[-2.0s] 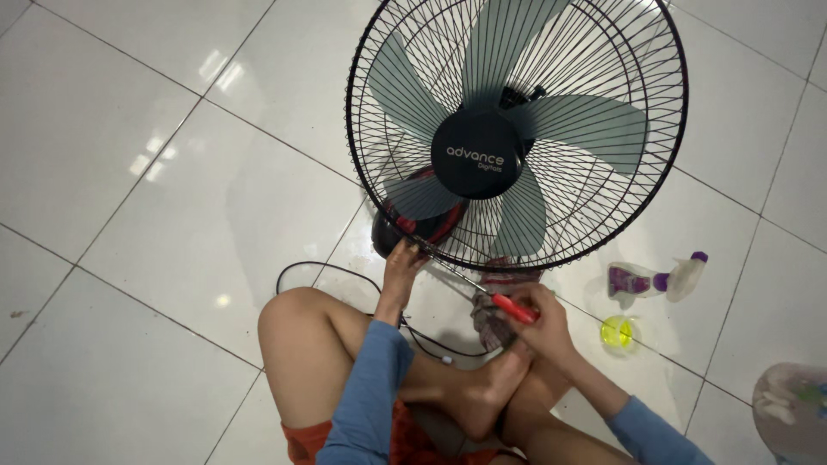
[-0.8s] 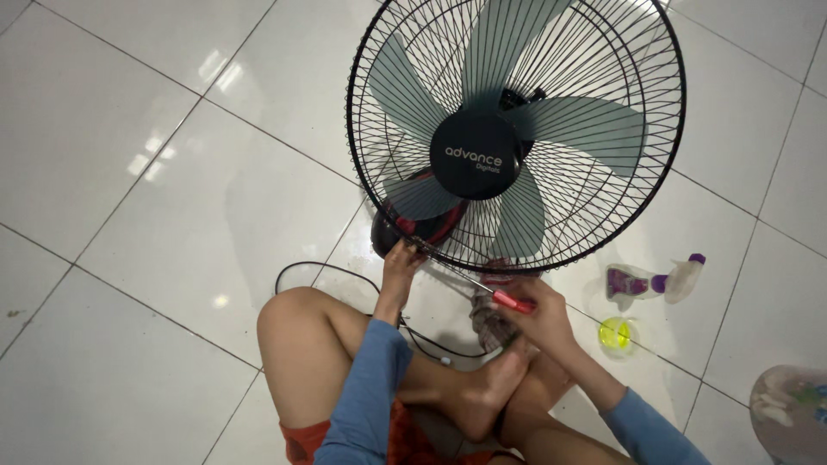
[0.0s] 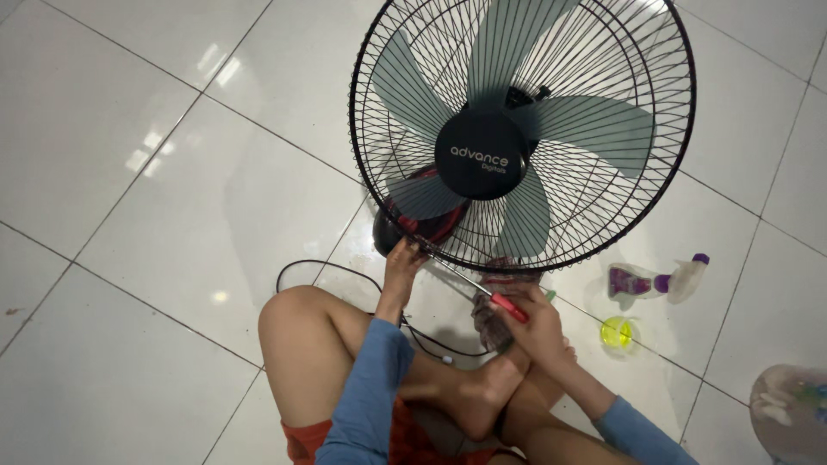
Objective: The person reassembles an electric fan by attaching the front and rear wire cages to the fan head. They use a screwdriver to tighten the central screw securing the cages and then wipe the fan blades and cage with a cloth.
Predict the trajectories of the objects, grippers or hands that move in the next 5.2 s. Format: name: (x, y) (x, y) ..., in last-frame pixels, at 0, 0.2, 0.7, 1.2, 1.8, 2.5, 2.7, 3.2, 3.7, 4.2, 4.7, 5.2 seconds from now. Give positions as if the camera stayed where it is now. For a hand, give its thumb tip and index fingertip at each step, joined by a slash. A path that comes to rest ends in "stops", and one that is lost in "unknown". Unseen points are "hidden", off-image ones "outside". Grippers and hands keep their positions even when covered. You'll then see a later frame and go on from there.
black electric fan with wire cage: (499, 134) (499, 133) (494, 134) (515, 134) (513, 139) (512, 136) (512, 134) (509, 140) (514, 140) (517, 145) (513, 151) (505, 149)
red-handled screwdriver: (494, 297) (494, 299) (497, 297) (510, 320) (576, 275) (545, 266) (544, 265) (602, 257) (617, 240) (576, 258) (564, 262) (590, 238)
left hand: (411, 244)/(419, 232) (410, 245)/(418, 232) (408, 245)/(416, 233) (432, 254)/(435, 255) (440, 260)/(441, 257) (422, 247)/(418, 234) (419, 244)/(417, 233) (359, 192)/(362, 177) (389, 226)/(386, 207) (413, 258)/(413, 241) (397, 139)/(395, 131) (419, 210)/(412, 212)
right hand: (497, 310)/(504, 296) (496, 308)/(497, 300) (504, 288)/(499, 306) (518, 330)/(526, 316) (551, 275)/(551, 262) (524, 260)/(526, 254) (524, 258)/(524, 254) (579, 251)/(582, 242) (593, 233)/(594, 229) (556, 253)/(564, 241) (543, 259)/(555, 245) (571, 231)/(577, 219)

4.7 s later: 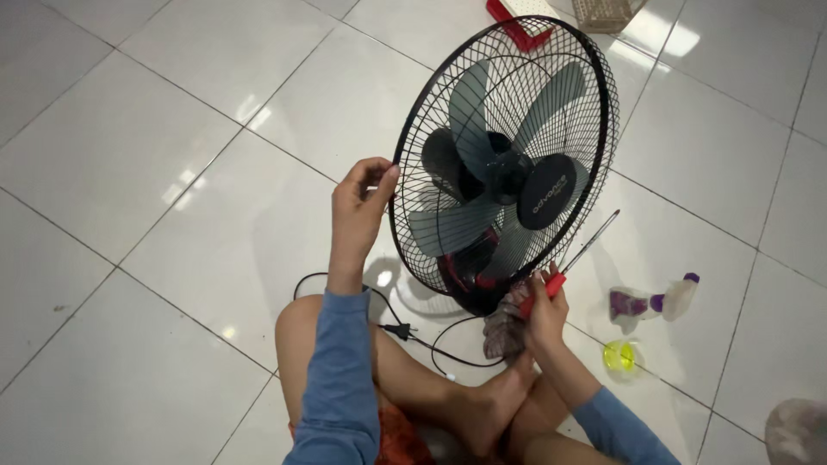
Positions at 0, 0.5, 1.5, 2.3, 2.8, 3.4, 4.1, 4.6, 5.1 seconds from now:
black electric fan with wire cage: (500, 178) (494, 177) (500, 173) (479, 174) (465, 162) (472, 170) stops
red-handled screwdriver: (558, 279) (582, 256) (569, 293) (579, 222) (551, 270) (497, 294) (493, 302) stops
red and grey striped cloth: (507, 327) (507, 327) (507, 327) (507, 327) (507, 327) (507, 327) (587, 277) (597, 291) (682, 151)
left hand: (398, 171)/(396, 164) (420, 231)/(414, 234) (442, 127)/(429, 94) (464, 290)/(402, 271) (353, 217)/(343, 187) (455, 298)/(459, 294) (538, 308)/(552, 294) (540, 329)/(541, 301) (377, 198)/(332, 175)
right hand: (538, 278)/(548, 266) (561, 250)/(567, 239) (548, 290)/(537, 288) (567, 218)/(574, 210) (536, 267)/(535, 270) (494, 294)/(497, 286) (560, 315)/(570, 307) (589, 300)/(578, 293) (630, 168)/(665, 133)

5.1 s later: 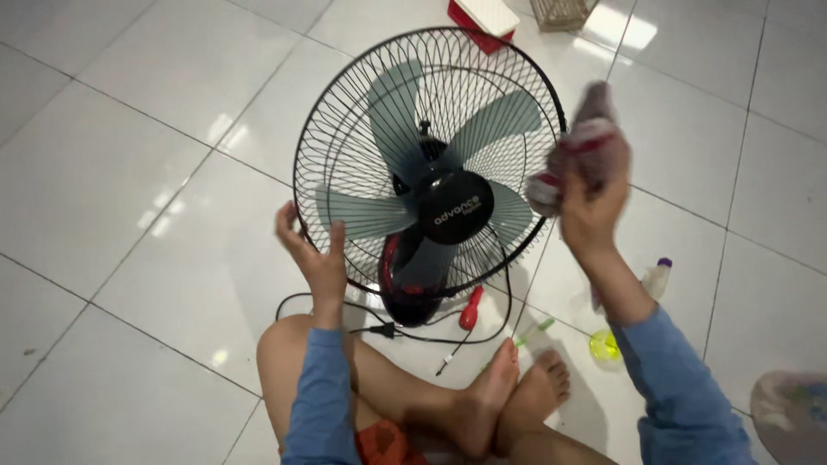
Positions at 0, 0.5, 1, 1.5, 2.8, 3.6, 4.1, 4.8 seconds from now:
black electric fan with wire cage: (437, 183) (434, 189) (443, 181) (443, 189) (436, 196) (425, 197) stops
red and grey striped cloth: (580, 155) (433, 258) (436, 243) (406, 243) (500, 93) (500, 130) (544, 103) (547, 151)
left hand: (338, 223)/(290, 205) (304, 219)/(301, 193) (320, 197)/(295, 157) (461, 55)/(427, 29) (398, 50)/(395, 55) (403, 55)/(384, 63) (417, 62)/(388, 60) (415, 66)/(378, 64)
right hand: (570, 170)/(594, 136) (421, 282)/(404, 255) (443, 281)/(412, 265) (415, 297)/(383, 280) (512, 105)/(506, 67) (476, 159)/(490, 125) (532, 95)/(530, 64) (508, 176)/(524, 137)

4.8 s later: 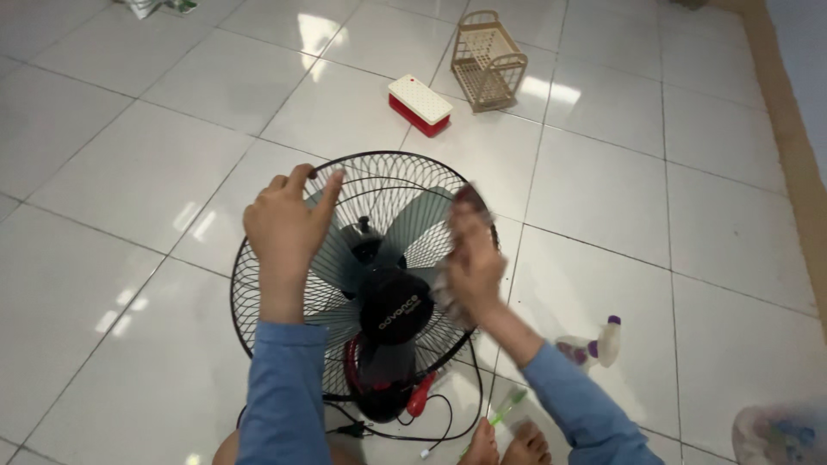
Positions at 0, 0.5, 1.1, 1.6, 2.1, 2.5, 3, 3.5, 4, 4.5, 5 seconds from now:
black electric fan with wire cage: (375, 279) (377, 272) (376, 270) (381, 281) (369, 294) (355, 280) (359, 276) (366, 281) (354, 270) (362, 264) (362, 270)
red and grey striped cloth: (463, 256) (485, 283) (456, 319) (448, 338) (397, 384) (355, 267) (316, 314) (350, 374) (425, 348) (415, 395) (400, 397)
left hand: (341, 174)/(308, 173) (338, 168)/(305, 169) (327, 164)/(292, 164) (295, 305)/(263, 248) (279, 352)/(262, 293) (262, 348)/(254, 289) (237, 334)/(252, 291) (228, 331)/(249, 288) (224, 339)/(245, 298) (325, 377)/(316, 345) (277, 251)/(277, 244)
right hand: (450, 251)/(458, 214) (491, 284)/(490, 248) (446, 321)/(452, 294) (443, 347)/(445, 325) (379, 392)/(357, 380) (347, 252)/(327, 219) (317, 303)/(291, 276) (333, 423)/(308, 408) (425, 376)/(401, 371) (434, 379)/(411, 359) (363, 435)/(337, 431)

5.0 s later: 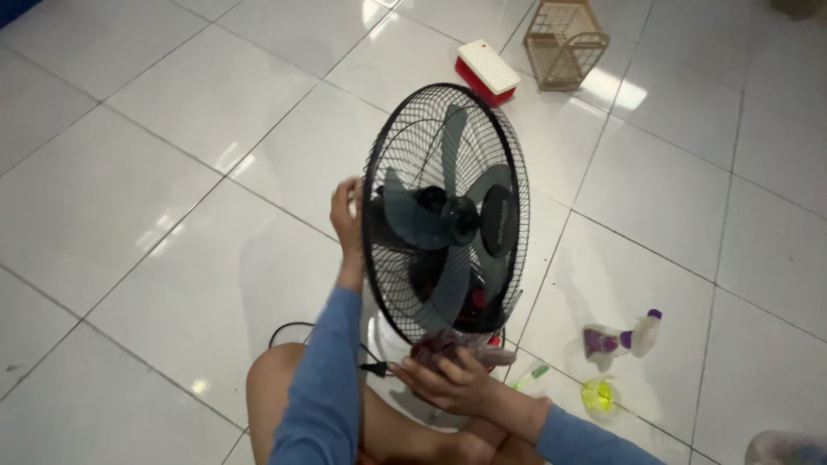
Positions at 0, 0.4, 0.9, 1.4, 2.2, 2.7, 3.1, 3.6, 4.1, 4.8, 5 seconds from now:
red and grey striped cloth: (456, 351) (490, 346) (552, 280) (465, 308) (456, 325) (450, 310) (417, 318) (421, 290) (415, 312) (389, 313) (395, 300)
left hand: (360, 190)/(359, 185) (394, 211)/(390, 202) (398, 242)/(394, 235) (400, 240)/(419, 240) (412, 282)/(419, 257) (415, 271)/(412, 251) (429, 325)/(416, 302) (426, 282)/(410, 265) (408, 281)/(413, 286) (410, 272)/(414, 280) (430, 298)/(427, 288)
right hand: (415, 377)/(394, 368) (454, 366)/(448, 357) (548, 286)/(573, 251) (483, 301)/(491, 279) (479, 269)/(472, 267) (448, 324)/(464, 290) (452, 332)/(425, 303) (468, 265)/(457, 252) (445, 279)/(446, 268) stops

